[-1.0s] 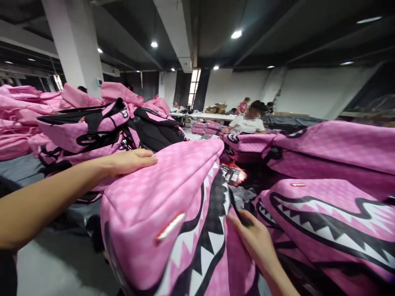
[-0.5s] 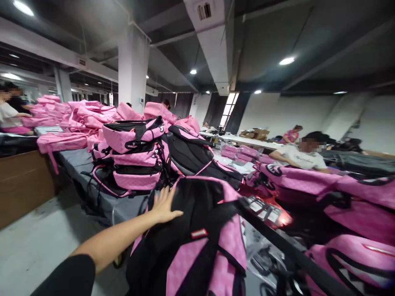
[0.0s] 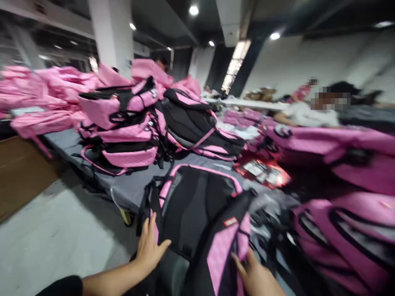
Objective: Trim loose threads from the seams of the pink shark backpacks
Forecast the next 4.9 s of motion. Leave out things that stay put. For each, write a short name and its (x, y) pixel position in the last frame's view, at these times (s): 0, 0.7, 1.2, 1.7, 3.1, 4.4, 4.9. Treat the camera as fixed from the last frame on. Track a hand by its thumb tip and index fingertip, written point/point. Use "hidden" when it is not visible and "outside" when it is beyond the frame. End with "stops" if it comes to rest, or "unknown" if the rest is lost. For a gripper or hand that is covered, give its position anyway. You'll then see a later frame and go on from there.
pink shark backpack with black back panel: (197, 226) (197, 221) (210, 218) (194, 232) (191, 196) (193, 194) (191, 198)
green thread trimming tool: hidden hidden hidden (274, 283) (258, 252) (257, 250) (255, 248)
left hand: (166, 238)/(154, 213) (194, 235)/(201, 231) (238, 232)/(229, 223) (220, 232)/(222, 222) (223, 230)/(222, 233) stops
right hand: (242, 257)/(242, 256) (233, 274)/(238, 261) unknown

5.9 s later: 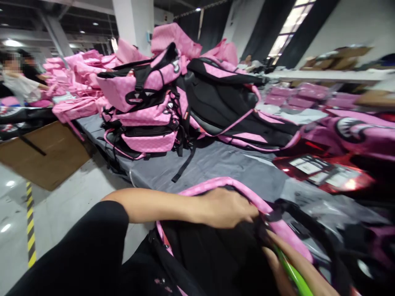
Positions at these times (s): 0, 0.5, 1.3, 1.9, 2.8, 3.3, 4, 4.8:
pink shark backpack with black back panel: (225, 243) (239, 258) (234, 245) (227, 239) (224, 235) (228, 238) (236, 254) (241, 258)
green thread trimming tool: (295, 275) (285, 278) (271, 245) (261, 233) (259, 233) (263, 237) (255, 233) (250, 229)
left hand: (254, 220)/(255, 219) (241, 219)/(282, 201) (244, 209)/(271, 198) (250, 212)/(270, 200) (245, 209)/(269, 198) (240, 206)/(268, 197) (217, 198)/(258, 187) (216, 193)/(250, 180)
right hand: (264, 240)/(266, 229) (258, 257)/(258, 237) (258, 236)/(253, 227) (256, 233)/(245, 221) (251, 227)/(250, 224) (253, 227)/(251, 223) (247, 227)/(245, 220) (243, 223)/(241, 216)

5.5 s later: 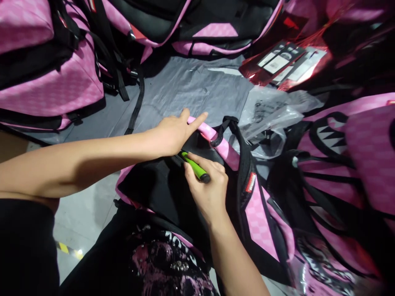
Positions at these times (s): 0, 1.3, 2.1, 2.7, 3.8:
pink shark backpack with black back panel: (191, 197) (189, 195) (181, 188) (183, 189) (188, 194)
green thread trimming tool: (195, 167) (194, 165) (249, 146) (284, 134) (187, 162)
left hand: (178, 143)/(205, 114) (177, 142)/(203, 115) (174, 142)/(201, 116) (176, 143)/(202, 116) (168, 156)/(166, 123)
right hand: (187, 164)/(188, 157) (188, 162)/(186, 156) (254, 133)/(259, 130) (274, 137)/(271, 139) (200, 163)/(190, 164)

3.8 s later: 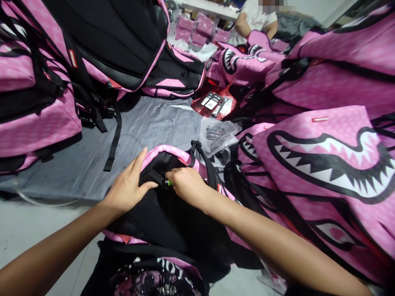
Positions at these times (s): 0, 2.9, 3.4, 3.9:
pink shark backpack with black back panel: (173, 214) (289, 150) stops
green thread trimming tool: (168, 182) hidden (217, 150) hidden
pink shark backpack with black back panel: (175, 76) (186, 71) (198, 74) (190, 168)
left hand: (152, 179)/(147, 151) (185, 99)/(189, 79) (173, 85)/(180, 72) (144, 185)/(165, 184)

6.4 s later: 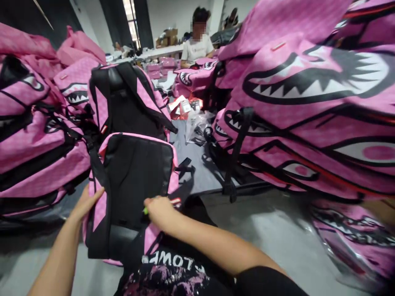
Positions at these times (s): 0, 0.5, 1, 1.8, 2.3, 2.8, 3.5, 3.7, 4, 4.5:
green thread trimming tool: (146, 210) (187, 157) (176, 159) (199, 155) (199, 158) (193, 163) (192, 159) stops
pink shark backpack with black back panel: (133, 193) (136, 176) (142, 191) (149, 179) (145, 176) (141, 174) stops
right hand: (152, 208)/(150, 207) (178, 158)/(181, 156) (174, 162)/(178, 153) (185, 147)/(184, 146) (182, 156)/(187, 159) (180, 161)/(182, 164) stops

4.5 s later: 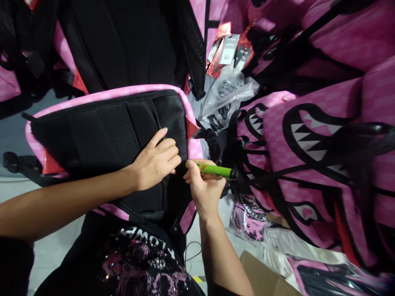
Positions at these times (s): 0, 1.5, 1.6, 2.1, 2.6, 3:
green thread trimming tool: (211, 169) (197, 221) (190, 233) (194, 192) (188, 182) (195, 182)
pink shark backpack with black back panel: (111, 152) (173, 229) (168, 210) (168, 206) (160, 204) (155, 197)
left hand: (176, 165)/(174, 161) (162, 167)/(183, 137) (156, 160)/(176, 122) (161, 166)/(199, 125) (167, 155)/(190, 123) (171, 152)/(214, 136)
right hand: (191, 158)/(192, 162) (181, 197)/(175, 194) (173, 204)/(165, 202) (181, 185)/(181, 174) (181, 184)/(171, 174) (185, 183)/(178, 173)

